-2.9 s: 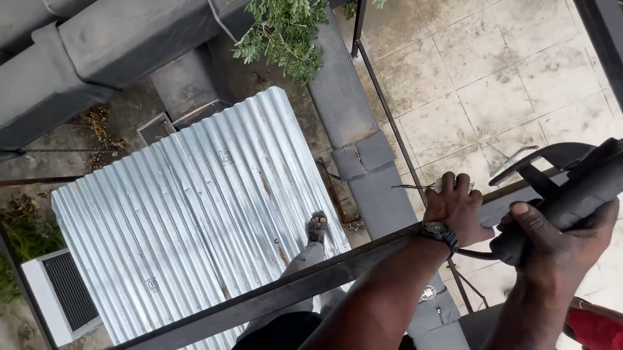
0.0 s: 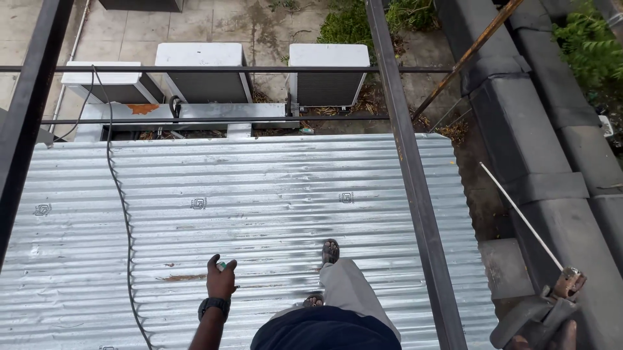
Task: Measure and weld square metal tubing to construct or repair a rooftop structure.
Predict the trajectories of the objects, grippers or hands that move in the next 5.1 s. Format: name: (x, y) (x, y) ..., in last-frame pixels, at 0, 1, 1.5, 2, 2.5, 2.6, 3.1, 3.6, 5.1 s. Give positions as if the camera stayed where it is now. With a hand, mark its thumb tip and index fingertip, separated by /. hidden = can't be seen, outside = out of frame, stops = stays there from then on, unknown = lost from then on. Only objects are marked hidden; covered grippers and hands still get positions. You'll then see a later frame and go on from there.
black welding electrode holder with rod: (538, 316) (509, 107) (470, 10) outside outside outside outside outside outside
small white and green tape measure: (222, 266) (234, 173) (328, 22) outside outside outside stops
left hand: (236, 262)/(220, 256) (246, 170)/(237, 177) (338, 22)/(324, 19) outside outside outside outside stops
right hand: (543, 319)/(582, 297) (505, 110)/(532, 92) unknown

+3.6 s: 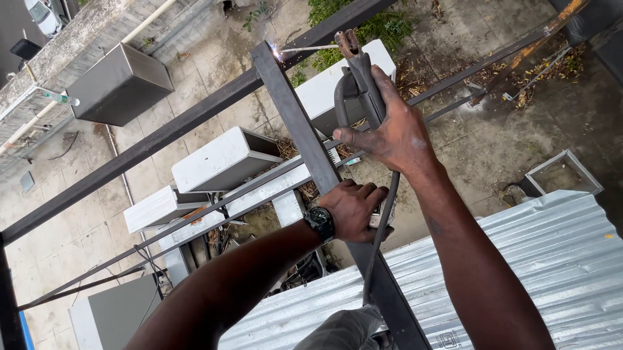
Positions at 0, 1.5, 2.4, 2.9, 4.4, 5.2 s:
black welding electrode holder with rod: (365, 89) (381, 97) (382, 98) (381, 100) (376, 107) (376, 106)
right hand: (340, 137)/(381, 71) (358, 124)/(388, 78) (363, 123)/(394, 79) (357, 129)/(387, 78) (350, 140)/(385, 83) (350, 139)/(386, 85)

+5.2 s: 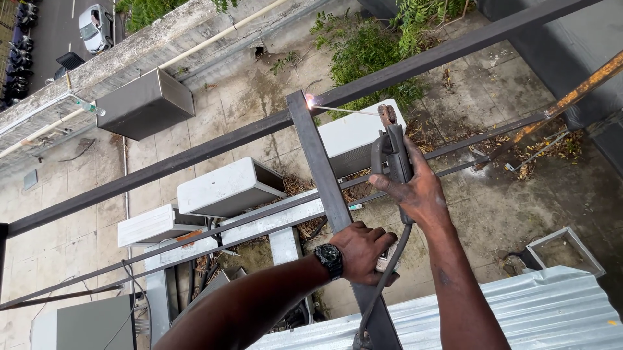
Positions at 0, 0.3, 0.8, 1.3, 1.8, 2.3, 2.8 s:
black welding electrode holder with rod: (396, 158) (399, 158) (398, 160) (402, 159) (398, 161) (418, 171) (354, 236)
left hand: (395, 280)/(389, 237) (394, 280)/(389, 238) (395, 281)/(389, 238) (394, 281)/(389, 237) (395, 280)/(390, 237) (400, 280)/(391, 236) (395, 239)/(400, 225)
right hand: (371, 183)/(405, 141) (374, 183)/(407, 140) (373, 185)/(405, 144) (381, 179)/(414, 141) (376, 182)/(406, 144) (417, 166)/(414, 160) (338, 258)/(344, 220)

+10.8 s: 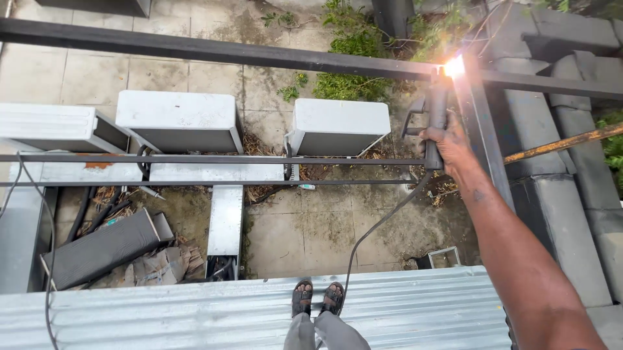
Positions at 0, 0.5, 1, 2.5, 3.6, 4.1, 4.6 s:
black welding electrode holder with rod: (435, 122) (383, 167) (325, 216) (24, 90) (31, 90) (13, 88) (11, 89)

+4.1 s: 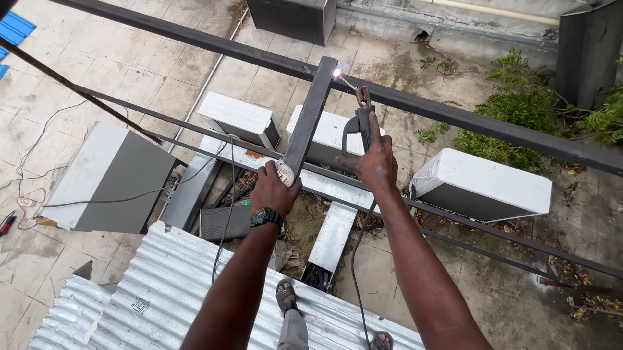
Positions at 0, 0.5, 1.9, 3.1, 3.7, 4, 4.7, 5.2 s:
black welding electrode holder with rod: (365, 128) (365, 129) (373, 123) (374, 123) (377, 123) (380, 118) (370, 119) (381, 121)
right hand: (336, 162)/(377, 112) (338, 164)/(377, 112) (344, 155)/(387, 106) (343, 153)/(386, 107) (347, 150)/(389, 108) (347, 150)/(395, 104) (342, 155)/(382, 107) (351, 148)/(392, 107)

